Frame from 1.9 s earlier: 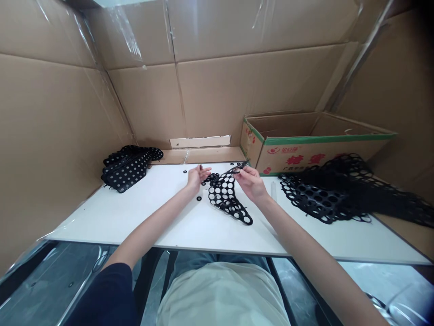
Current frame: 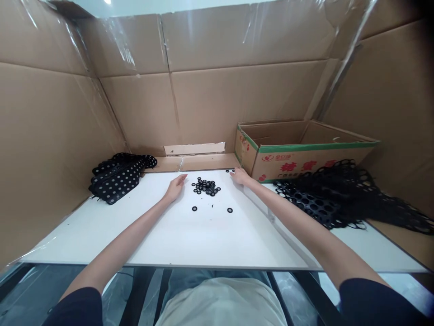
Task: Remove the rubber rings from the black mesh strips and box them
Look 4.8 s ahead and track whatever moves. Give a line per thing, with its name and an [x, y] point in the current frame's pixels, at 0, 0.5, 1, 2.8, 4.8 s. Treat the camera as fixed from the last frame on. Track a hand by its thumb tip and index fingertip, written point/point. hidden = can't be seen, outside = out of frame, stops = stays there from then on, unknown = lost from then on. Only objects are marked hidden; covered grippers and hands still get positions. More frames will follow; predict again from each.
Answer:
bunch of black rubber rings: [206, 187] [212, 190] [207, 194] [225, 193] hidden
left hand: [186, 181]/[188, 175] [209, 183]/[213, 182] [193, 174]/[198, 175] [228, 218]/[235, 196] [275, 104]/[278, 119]
right hand: [231, 173]/[234, 172] [227, 175]/[228, 171] [207, 204]/[206, 182] [250, 127]/[258, 128] [199, 202]/[194, 202]

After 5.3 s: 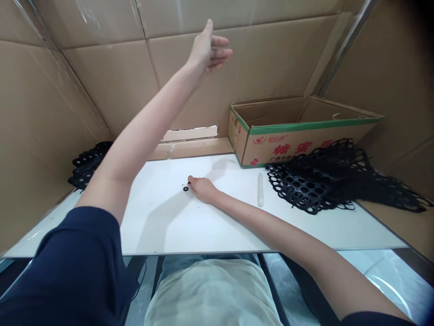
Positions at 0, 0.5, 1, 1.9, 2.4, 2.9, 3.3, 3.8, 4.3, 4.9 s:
bunch of black rubber rings: [190, 184] [212, 170] [249, 90] hidden hidden hidden hidden hidden hidden hidden
few black rubber rings: hidden [201, 190] [200, 190] [209, 188] [245, 112] hidden hidden hidden hidden hidden
black mesh strip with rings: hidden hidden hidden hidden hidden hidden [99, 167] [90, 170] [100, 159] [103, 149]
left hand: [203, 23]/[228, 48] [185, 184]/[182, 181] [197, 196]/[199, 192] [209, 195]/[212, 193] [248, 121]/[246, 118] [226, 112]/[223, 106] [107, 175]/[109, 170] [95, 176]/[100, 170] [99, 149]/[101, 149] [90, 135]/[95, 132]
right hand: [190, 185]/[190, 185] [207, 156]/[212, 163] [249, 65]/[243, 77] [243, 108]/[251, 107] unknown

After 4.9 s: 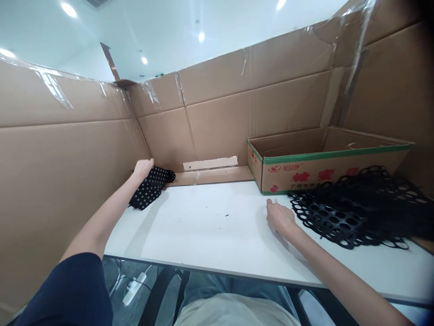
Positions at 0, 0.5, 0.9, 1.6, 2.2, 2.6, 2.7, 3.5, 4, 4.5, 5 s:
white stick tool: hidden [285, 185] [301, 180] [284, 223] [240, 192] [230, 202] [228, 204] [229, 206] [224, 200] [224, 205] [227, 201]
black mesh strip with rings: [153, 175] [207, 156] [241, 214] [242, 216] stops
left hand: [148, 166]/[151, 163] [207, 134]/[206, 133] [213, 229]/[216, 225] [217, 227]/[216, 214] [214, 208]/[213, 207] [214, 209]/[211, 208] [213, 209]/[211, 207] [213, 208]/[212, 207] stops
right hand: [276, 215]/[270, 207] [291, 186]/[282, 185] [302, 184]/[296, 176] [276, 224]/[276, 214] [231, 192]/[233, 194] [224, 205]/[225, 206] [222, 206]/[224, 206] [219, 206]/[222, 208] [215, 202]/[220, 204] [216, 206]/[220, 207] [220, 200]/[225, 203]

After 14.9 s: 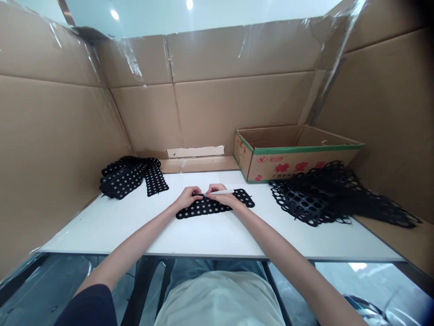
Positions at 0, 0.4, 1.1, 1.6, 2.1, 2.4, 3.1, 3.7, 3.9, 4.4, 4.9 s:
white stick tool: [219, 192] [218, 193] [217, 193] [220, 189] [228, 187] [226, 189] [226, 191] [223, 189] [222, 188] [224, 188] [226, 189]

